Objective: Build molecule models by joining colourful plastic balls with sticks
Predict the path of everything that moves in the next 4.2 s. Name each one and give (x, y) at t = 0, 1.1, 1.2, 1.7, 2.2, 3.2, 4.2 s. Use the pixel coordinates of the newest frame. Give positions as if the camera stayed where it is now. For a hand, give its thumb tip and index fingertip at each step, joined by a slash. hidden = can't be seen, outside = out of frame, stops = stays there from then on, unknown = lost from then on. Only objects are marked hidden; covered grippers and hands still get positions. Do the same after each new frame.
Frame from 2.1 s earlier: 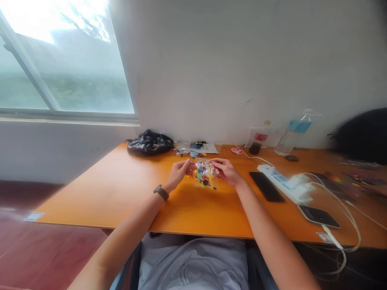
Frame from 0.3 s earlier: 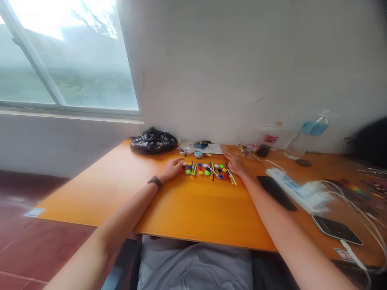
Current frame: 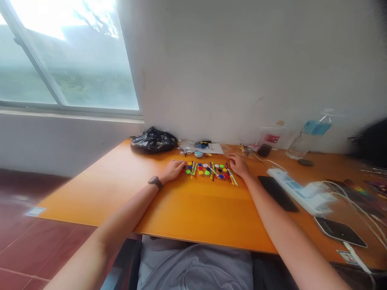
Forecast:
white plastic stick: hidden hidden hidden hidden hidden (217, 192) (201, 188)
left hand: (188, 164)/(187, 167) (194, 174)/(194, 171) (194, 176)/(196, 170) (192, 172)/(195, 168) (189, 172)/(192, 171) (201, 178)/(202, 180) (200, 176)/(200, 177)
right hand: (231, 161)/(226, 159) (210, 177)/(206, 178) (210, 177)/(206, 177) (210, 178)/(206, 179) (210, 179)/(206, 180) (206, 178)/(204, 182) (205, 188)/(206, 187)

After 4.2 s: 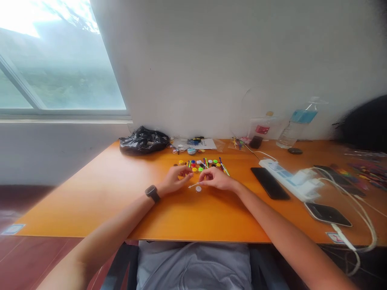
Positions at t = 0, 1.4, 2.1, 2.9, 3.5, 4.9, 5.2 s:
left hand: (193, 174)/(193, 175) (200, 188)/(197, 190) (199, 188)/(196, 190) (172, 165)/(175, 163) (178, 167)/(177, 167) (183, 171)/(183, 176) (183, 170)/(183, 174)

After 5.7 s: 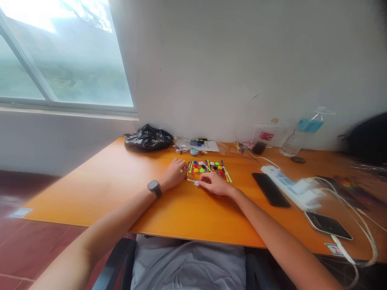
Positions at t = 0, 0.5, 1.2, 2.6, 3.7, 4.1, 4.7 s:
white plastic stick: (191, 180) hidden hidden (200, 185) (195, 176) (194, 173) hidden
black plastic stick: hidden (193, 174) (195, 172) (196, 172) (191, 194) stops
left hand: (188, 168)/(187, 171) (194, 170)/(193, 173) (196, 172)/(195, 174) (194, 170)/(189, 175) (195, 173)/(190, 177) (189, 167)/(193, 166) (195, 173)/(194, 171)
right hand: (197, 183)/(202, 186) (195, 180)/(193, 175) (194, 176)/(196, 176) (197, 175)/(198, 176) (195, 182)/(196, 186) (197, 188)/(196, 189) (192, 196)/(191, 196)

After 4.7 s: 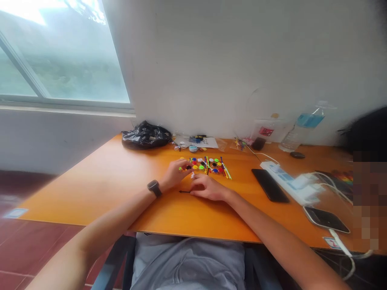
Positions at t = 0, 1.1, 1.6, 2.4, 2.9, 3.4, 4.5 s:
black plastic stick: (189, 192) (195, 173) (199, 170) hidden hidden hidden (202, 160)
left hand: (194, 170)/(193, 168) (194, 169)/(195, 167) (196, 172)/(196, 171) (199, 176)/(200, 178) (199, 177)/(199, 179) (198, 181)/(198, 181) (194, 184)/(194, 184)
right hand: (191, 193)/(190, 193) (194, 177)/(194, 179) (194, 176)/(196, 177) (196, 172)/(199, 171) (196, 173)/(197, 173) (193, 181)/(195, 179) (205, 161)/(205, 165)

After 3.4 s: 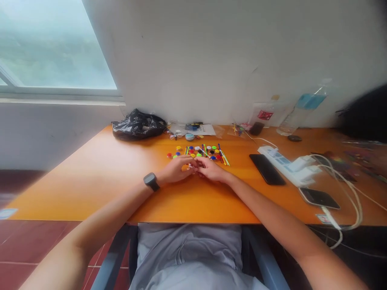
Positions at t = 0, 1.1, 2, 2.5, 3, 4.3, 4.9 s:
black plastic stick: hidden (199, 148) (198, 161) (199, 163) hidden hidden hidden
left hand: (196, 169)/(196, 170) (192, 173)/(192, 172) (192, 159)/(192, 158) (195, 165)/(195, 161) (193, 162)/(191, 161) (193, 165)/(194, 166) (195, 166)/(193, 168)
right hand: (191, 170)/(193, 167) (203, 149)/(203, 153) (194, 161)/(195, 159) (193, 163)/(194, 163) (193, 162)/(193, 163) (194, 168)/(194, 168) (195, 170)/(194, 170)

